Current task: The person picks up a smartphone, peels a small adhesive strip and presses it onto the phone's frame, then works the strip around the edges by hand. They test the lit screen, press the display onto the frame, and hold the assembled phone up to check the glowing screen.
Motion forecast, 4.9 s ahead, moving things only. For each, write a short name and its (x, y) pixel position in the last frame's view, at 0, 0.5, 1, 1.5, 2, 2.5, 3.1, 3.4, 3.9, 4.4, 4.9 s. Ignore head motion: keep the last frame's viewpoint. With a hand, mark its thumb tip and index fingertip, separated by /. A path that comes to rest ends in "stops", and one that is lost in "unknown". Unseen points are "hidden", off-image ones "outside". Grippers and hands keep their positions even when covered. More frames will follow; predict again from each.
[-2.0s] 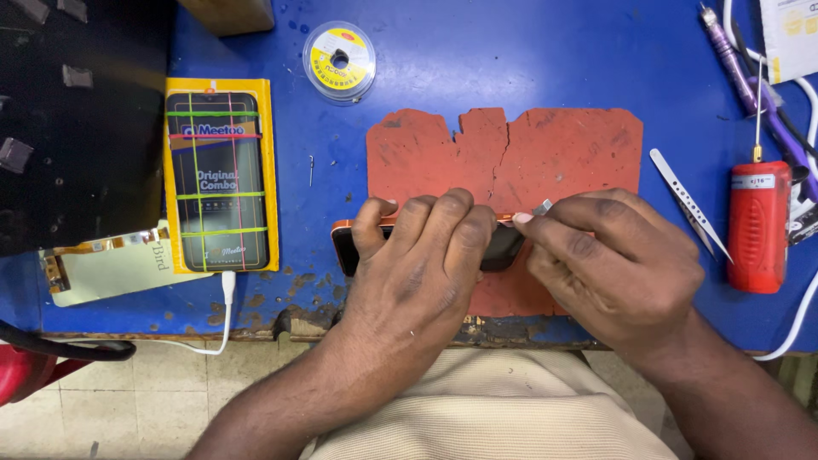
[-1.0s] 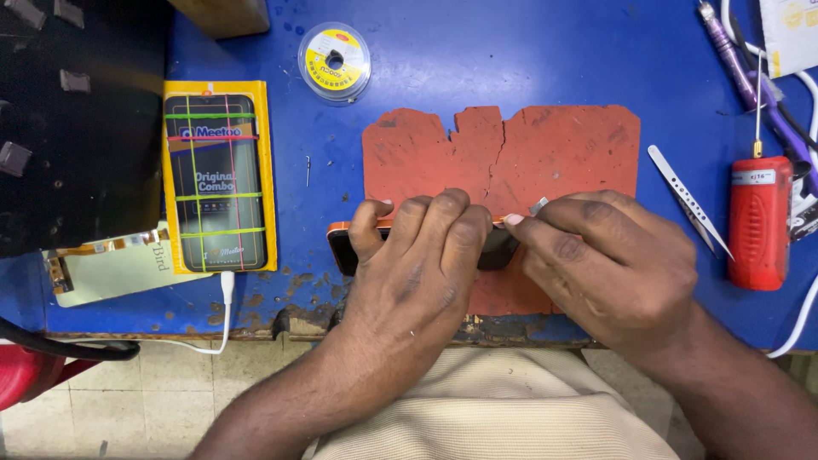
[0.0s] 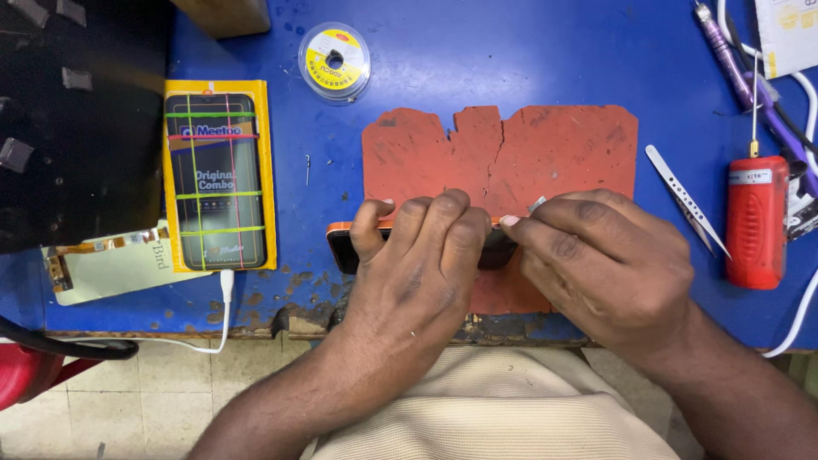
small narrow silvery strip: hidden hidden hidden hidden (556, 216) (534, 227) (507, 241) (505, 247) (512, 251) (519, 249) (500, 258)
left hand: (452, 265)/(480, 213) (456, 267)/(477, 220) (455, 265)/(484, 218) (456, 264)/(483, 219) (455, 263)/(479, 214) (457, 275)/(479, 223) (453, 275)/(481, 237) (465, 276)/(463, 242) (427, 283)/(401, 241) (397, 278)/(369, 241) (378, 286)/(397, 238)
right hand: (520, 236)/(519, 213) (521, 247)/(515, 214) (541, 238)/(545, 218) (554, 240)/(549, 217) (576, 218)/(579, 201) (548, 236)/(538, 229) (541, 240)/(531, 232) (540, 250)/(532, 239) (539, 250)/(534, 240) (546, 249)/(542, 237) (524, 252)/(526, 245)

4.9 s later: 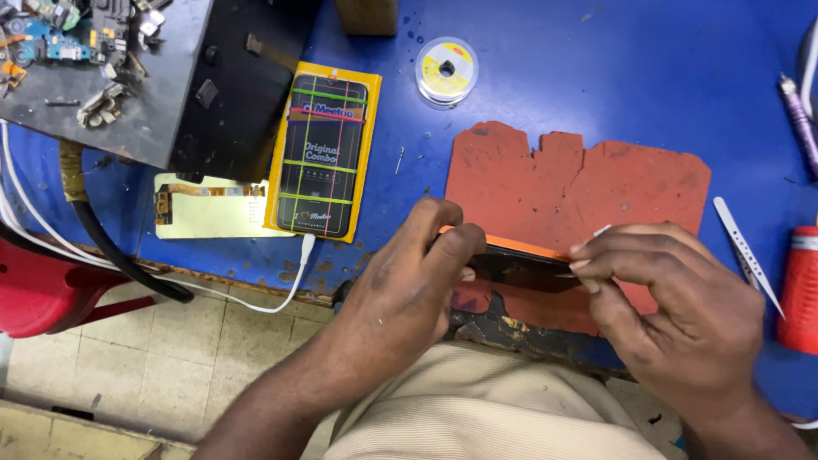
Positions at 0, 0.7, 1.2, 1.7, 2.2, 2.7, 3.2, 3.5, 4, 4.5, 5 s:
orange-framed smartphone: (505, 259) (533, 278) (541, 248) (563, 246) (571, 246) (580, 251) (578, 258) (580, 263) (571, 255) (569, 264) (581, 277)
small narrow silvery strip: (566, 275) (551, 325) (565, 325) (563, 324) (573, 324) (587, 318) (596, 313) (599, 310) (588, 321) (588, 327) (601, 328)
left hand: (442, 280)/(477, 236) (490, 296)/(546, 254) (529, 254)/(550, 213) (570, 263)/(585, 226) (583, 268)/(594, 231) (594, 271)/(607, 235) (599, 276)/(612, 240) (597, 276)/(612, 245) (597, 271)/(604, 237) (606, 272)/(609, 244) (610, 287)/(619, 259)
right hand: (591, 273)/(596, 265) (568, 330)/(566, 261) (590, 332)/(582, 249) (587, 326)/(593, 244) (587, 322)/(601, 245) (599, 320)/(622, 250) (598, 315)/(625, 255) (598, 315)/(627, 256) (605, 324)/(618, 248) (602, 325)/(616, 258) (613, 333)/(628, 275)

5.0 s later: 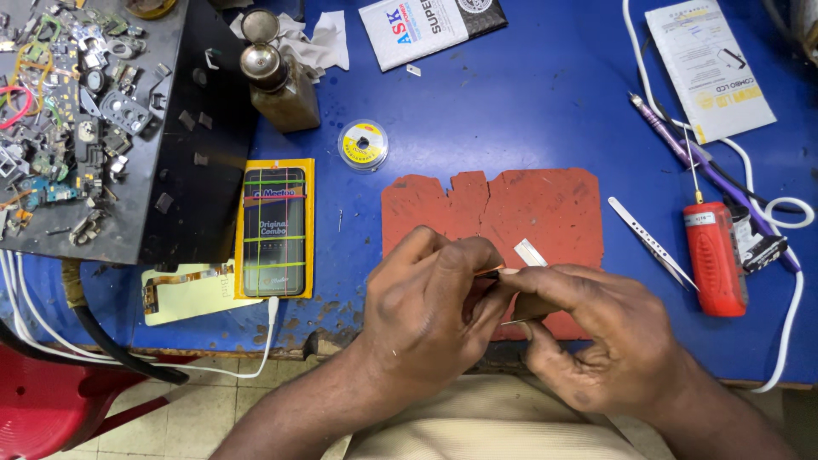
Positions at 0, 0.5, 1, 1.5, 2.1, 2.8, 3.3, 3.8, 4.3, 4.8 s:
orange-framed smartphone: (483, 281) (497, 285) (511, 289) (521, 294) hidden hidden hidden hidden hidden (500, 281)
small narrow silvery strip: (514, 322) (531, 322) hidden hidden hidden hidden hidden hidden hidden hidden
left hand: (509, 284)/(491, 259) (511, 283)/(504, 258) (518, 289)/(519, 263) (522, 290)/(526, 263) (540, 289)/(530, 270) (544, 294)/(533, 275) (542, 297)/(534, 275) (545, 302)/(534, 283) (525, 313)/(534, 285) (526, 299)/(509, 260)
right hand: (532, 325)/(517, 271) (541, 327)/(528, 275) (547, 338)/(537, 280) (551, 339)/(540, 282) (557, 346)/(544, 292) (561, 349)/(545, 303) (562, 352)/(542, 304) (556, 353)/(537, 304) (554, 359)/(530, 313) (639, 284)/(653, 247)

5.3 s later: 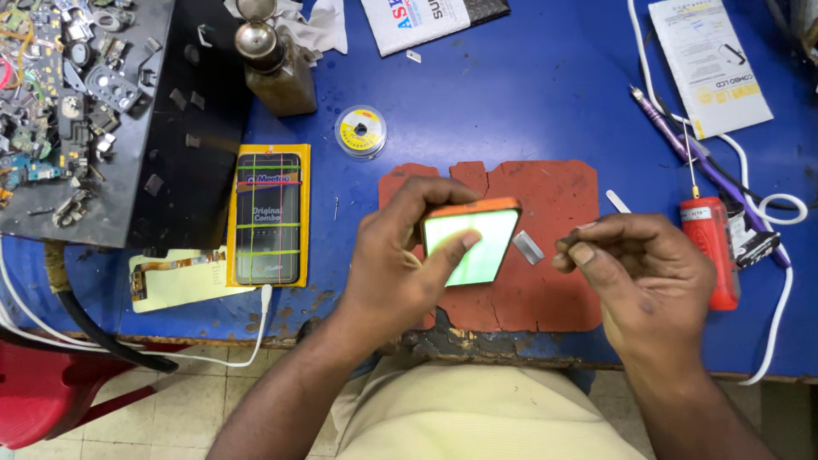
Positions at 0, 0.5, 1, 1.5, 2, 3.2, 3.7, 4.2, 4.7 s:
orange-framed smartphone: (469, 243) (448, 223) (453, 227) (423, 212) (432, 232) (422, 257) (423, 263) (424, 268) (414, 270)
left hand: (476, 234)/(466, 198) (430, 189)/(440, 154) (435, 204)/(444, 165) (387, 183)/(390, 148) (400, 213)/(404, 176) (383, 236)/(384, 231) (429, 264)/(396, 248) (430, 264)/(394, 251) (402, 244)/(371, 243)
right hand: (586, 250)/(593, 231) (558, 241)/(554, 226) (561, 245)/(559, 232) (535, 245)/(522, 227) (526, 266)/(516, 236) (456, 312)/(459, 252) (456, 315)/(453, 254) (456, 316)/(448, 263) (462, 298)/(458, 268)

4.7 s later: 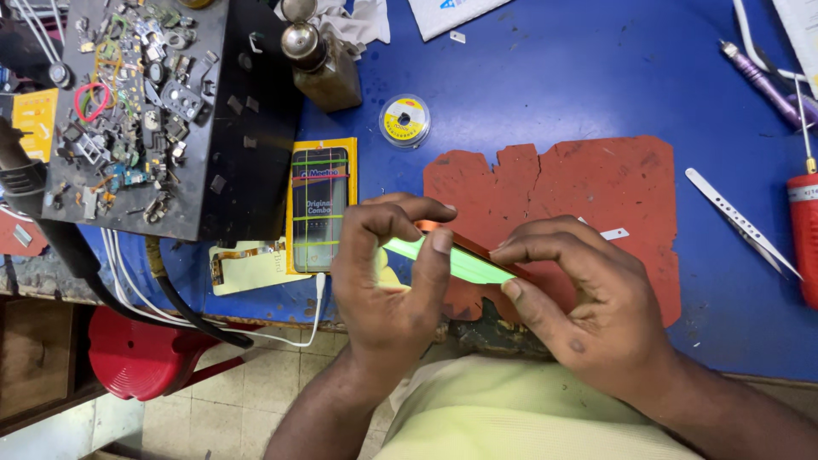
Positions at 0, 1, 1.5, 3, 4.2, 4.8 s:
orange-framed smartphone: (458, 259) (445, 257) (447, 255) (448, 244) (455, 272) (479, 280)
rectangular razor blade: (583, 222) (583, 222) (590, 238) (458, 242) (474, 280) (509, 271)
left hand: (443, 233)/(411, 232) (416, 229)/(386, 237) (398, 220)/(370, 228) (415, 231)/(427, 227) (467, 277)/(440, 271) (512, 289)/(457, 243)
right hand: (510, 289)/(506, 257) (512, 338)/(505, 275) (609, 246)/(609, 230) (471, 247)/(478, 245) (490, 292)/(496, 270) (527, 279)/(533, 259)

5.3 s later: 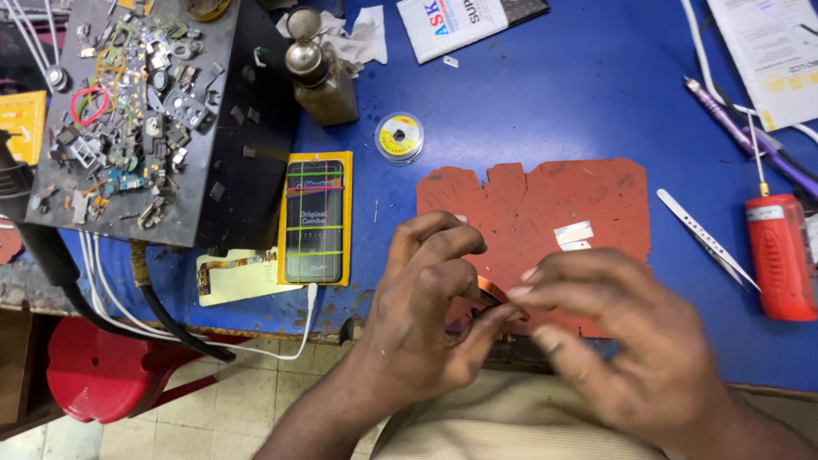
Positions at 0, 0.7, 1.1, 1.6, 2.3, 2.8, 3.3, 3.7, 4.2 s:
orange-framed smartphone: (486, 293) (537, 284) (530, 269) (505, 268) (457, 268) (466, 257) (452, 255) (460, 262) (462, 279)
rectangular razor blade: (573, 233) (573, 233) (573, 233) (573, 233) (566, 245) (511, 243) (481, 241) (483, 247) (485, 279)
left hand: (509, 309)/(468, 276) (550, 300)/(516, 265) (560, 292)/(510, 250) (536, 287)/(487, 253) (492, 268)/(423, 229) (445, 234)/(439, 209) (434, 235)/(436, 212) (452, 255)/(453, 215) (492, 292)/(444, 269)
right hand: (542, 332)/(533, 294) (581, 318)/(581, 289) (597, 296)/(588, 270) (564, 308)/(559, 267) (577, 253)/(582, 231) (529, 258)/(537, 239) (486, 246)/(506, 242) (482, 254)/(503, 249) (492, 291)/(501, 276)

